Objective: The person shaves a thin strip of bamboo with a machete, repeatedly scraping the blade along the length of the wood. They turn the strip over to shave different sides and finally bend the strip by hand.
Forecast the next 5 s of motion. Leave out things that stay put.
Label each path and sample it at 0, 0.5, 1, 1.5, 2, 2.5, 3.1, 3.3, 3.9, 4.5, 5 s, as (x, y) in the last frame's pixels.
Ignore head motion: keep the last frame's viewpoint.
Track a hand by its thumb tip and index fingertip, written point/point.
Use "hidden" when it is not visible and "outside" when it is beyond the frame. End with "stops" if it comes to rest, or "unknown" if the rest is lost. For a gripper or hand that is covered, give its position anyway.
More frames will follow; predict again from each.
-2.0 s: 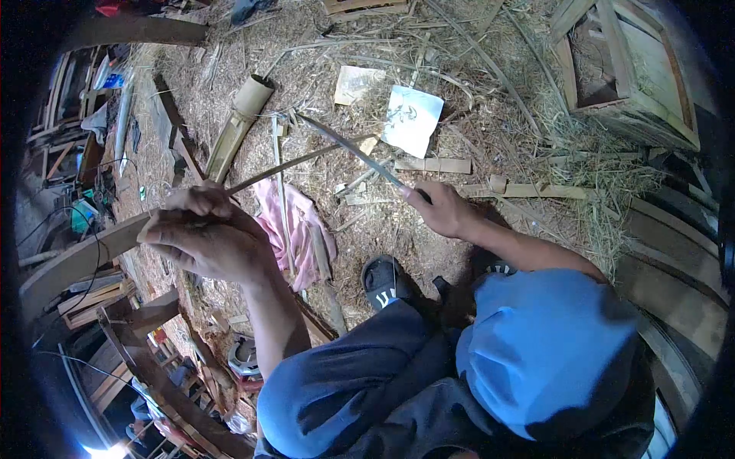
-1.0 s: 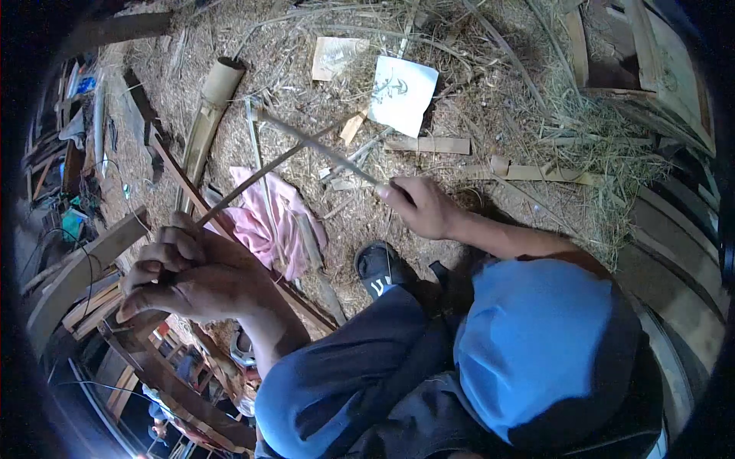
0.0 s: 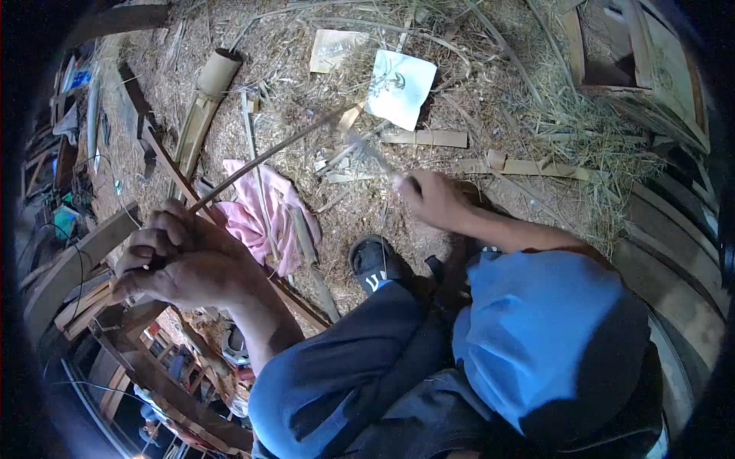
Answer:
thin bamboo strip: (225, 184) (235, 190) (242, 197) (229, 204) (211, 231) (210, 241) (197, 258) (196, 257) (200, 250) (201, 253) (206, 241)
black-handled machete: (377, 156) (354, 152) (388, 135) (397, 151) (363, 155) (372, 144) (382, 139) (375, 146) (381, 139) (383, 148) (348, 158)
left hand: (116, 300)/(148, 254) (134, 322)/(166, 269) (141, 335)/(181, 288) (133, 321)/(171, 275) (140, 337)/(189, 291) (154, 343)/(206, 292) (140, 331)/(170, 278) (140, 327)/(166, 279) (148, 344)/(178, 282) (140, 343)/(170, 290) (141, 338)/(176, 287)
right hand: (398, 176)/(416, 193) (388, 177)/(414, 196) (417, 164)/(433, 187) (408, 168)/(429, 186) (406, 199)/(421, 199) (412, 184)/(427, 206) (415, 163)/(429, 188) (412, 180)/(422, 188) (419, 184)/(413, 153) (420, 193)/(409, 154) (410, 205)/(391, 173)

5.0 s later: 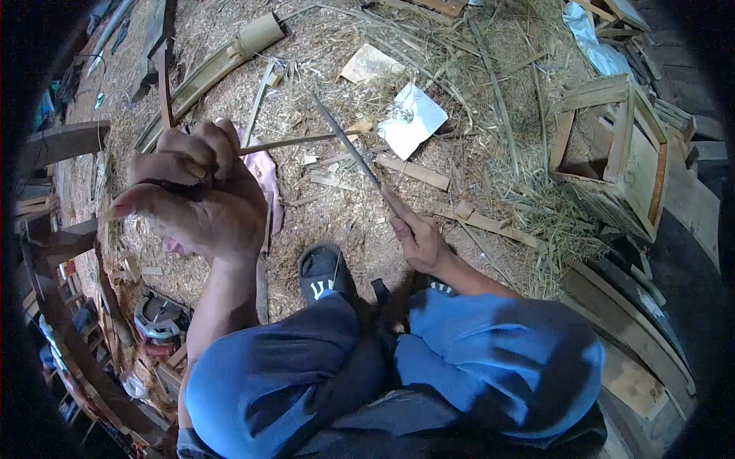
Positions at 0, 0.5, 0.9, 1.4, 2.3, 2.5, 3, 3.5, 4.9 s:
thin bamboo strip: (257, 148) (261, 145) (272, 145) (253, 134) (280, 143) (281, 139) (277, 138) (274, 140) (280, 141)
black-handled machete: (358, 158) (356, 154) (358, 158) (356, 152) (370, 154) (380, 155) stops
left hand: (108, 221)/(186, 182) (109, 226)/(187, 181) (118, 225)/(198, 183) (104, 202)/(175, 166) (126, 226)/(202, 181) (125, 217)/(206, 178) (121, 218)/(200, 177) (115, 229)/(190, 173) (116, 217)/(191, 182)
right hand: (396, 218)/(389, 185) (392, 212)/(384, 180) (397, 218)/(390, 188) (392, 209)/(385, 177) (401, 210)/(396, 180) (405, 202)/(401, 178) (406, 210)/(400, 185) (406, 213)/(399, 186) (412, 205)/(406, 173)

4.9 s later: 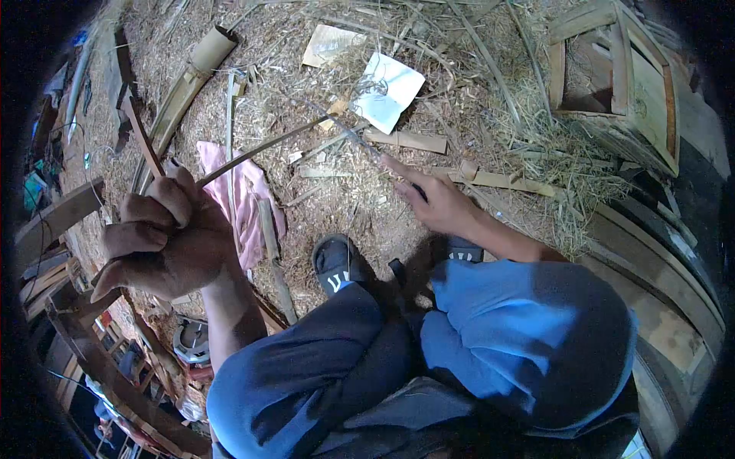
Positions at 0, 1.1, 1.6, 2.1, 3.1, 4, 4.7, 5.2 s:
thin bamboo strip: (223, 169) (233, 165) (235, 169) (241, 174) (252, 175) (240, 183) (251, 181) (247, 181)
left hand: (104, 294)/(149, 243) (100, 301)/(169, 246) (113, 317)/(180, 249) (126, 322)/(190, 256) (126, 327)/(200, 267) (125, 343)/(183, 271) (129, 352)/(191, 274) (130, 348)/(186, 273)
right hand: (404, 181)/(389, 148) (401, 178)/(384, 150) (407, 179)/(393, 151) (398, 184)/(384, 157) (400, 182)/(382, 158) (387, 169)/(386, 150) (355, 169)/(370, 170) (356, 162)/(375, 168)

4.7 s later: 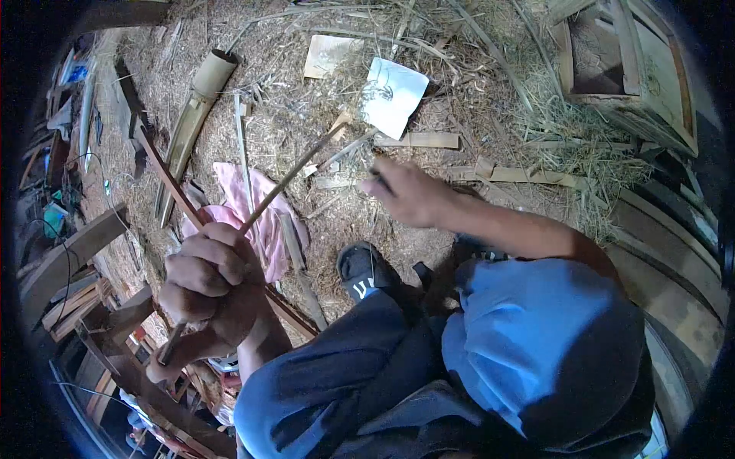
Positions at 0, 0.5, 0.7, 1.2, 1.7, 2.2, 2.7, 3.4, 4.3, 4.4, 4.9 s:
thin bamboo strip: (255, 216) (252, 214) (251, 213) (257, 214) (254, 215) (253, 217) (262, 226) (268, 225) (263, 220) (260, 217) (249, 205)
black-handled machete: (365, 151) (365, 144) (278, 181) (288, 175) (281, 180) (290, 177) (304, 176) (314, 158) (352, 144) (308, 165) (303, 166)
left hand: (160, 377)/(210, 306) (161, 373)/(205, 305) (156, 370)/(200, 306) (163, 375)/(205, 309) (156, 371)/(197, 311) (162, 375)/(202, 312) (168, 387)/(212, 312) (176, 387)/(222, 311) (171, 383)/(215, 311) (171, 381)/(217, 309) (164, 372)/(201, 295)
right hand: (365, 182)/(381, 179) (366, 174)/(387, 177) (345, 215)/(361, 208) (358, 206)/(376, 200) (354, 215)/(370, 208) (357, 208)/(372, 205) (373, 196)/(383, 199) (368, 176)/(388, 184) (391, 171)/(404, 177) (372, 190)/(385, 193) (356, 201)/(370, 201)

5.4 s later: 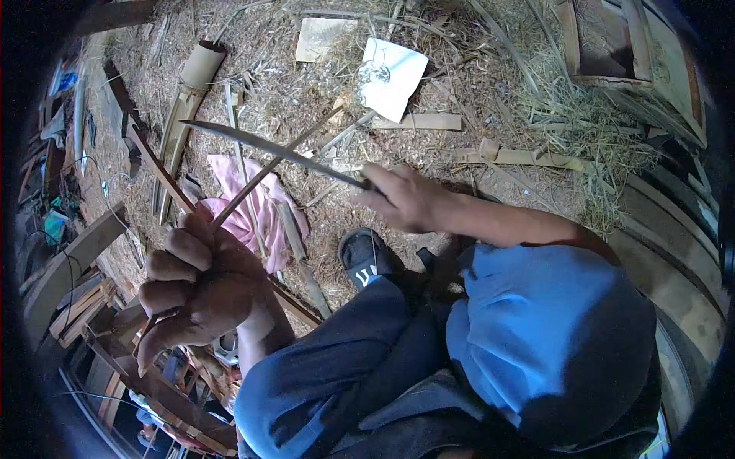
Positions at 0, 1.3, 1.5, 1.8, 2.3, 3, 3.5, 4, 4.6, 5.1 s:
thin bamboo strip: (232, 205) (249, 213) (245, 206) (255, 202) (247, 193) (251, 193) (244, 187) (248, 194) (245, 191) (239, 191)
black-handled machete: (292, 156) (348, 150) (315, 148) (349, 124) (323, 134) (331, 124) (337, 118) (348, 119) (348, 120) (365, 117)
left hand: (152, 365)/(185, 297) (177, 381)/(208, 308) (169, 376)/(205, 299) (166, 382)/(213, 297) (158, 377)/(208, 294) (160, 381)/(202, 290) (143, 370)/(193, 286) (148, 373)/(196, 295) (145, 364)/(195, 293) (147, 359)/(190, 296)
right hand: (360, 195)/(372, 186) (364, 177)/(384, 174) (365, 183)/(386, 178) (380, 155)/(404, 157) (361, 170)/(379, 165) (368, 155)/(389, 157) (371, 146)/(393, 151) (374, 146)/(393, 150) (382, 149)/(402, 149) (387, 148)/(409, 153)

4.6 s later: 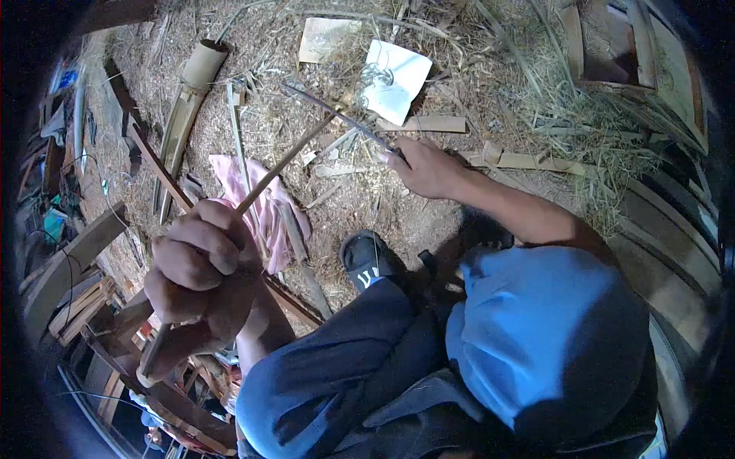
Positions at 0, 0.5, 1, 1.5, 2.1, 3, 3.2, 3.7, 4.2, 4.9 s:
thin bamboo strip: (250, 197) (244, 197) (222, 206) (228, 213) (243, 219) (235, 203) (234, 198) (229, 206) (236, 211) (241, 205)
black-handled machete: (351, 123) (368, 120) (377, 128) (358, 149) (356, 133) (366, 131) (323, 158) (346, 147) (373, 136) (292, 175)
left hand: (152, 372)/(200, 300) (153, 367)/(195, 303) (133, 345)/(169, 288) (139, 353)/(182, 295) (163, 368)/(207, 303) (148, 357)/(182, 286) (141, 351)/(178, 281) (135, 336)/(175, 281) (148, 339)/(189, 288) (150, 340)/(193, 293)
right hand: (385, 153)/(405, 152) (390, 151)/(412, 156) (399, 162)/(414, 176) (389, 170)/(410, 181) (384, 169)/(401, 175) (386, 167)/(402, 174) (367, 189)/(385, 186) (376, 179)/(398, 185) (394, 166)/(411, 172) (361, 201)/(380, 198)

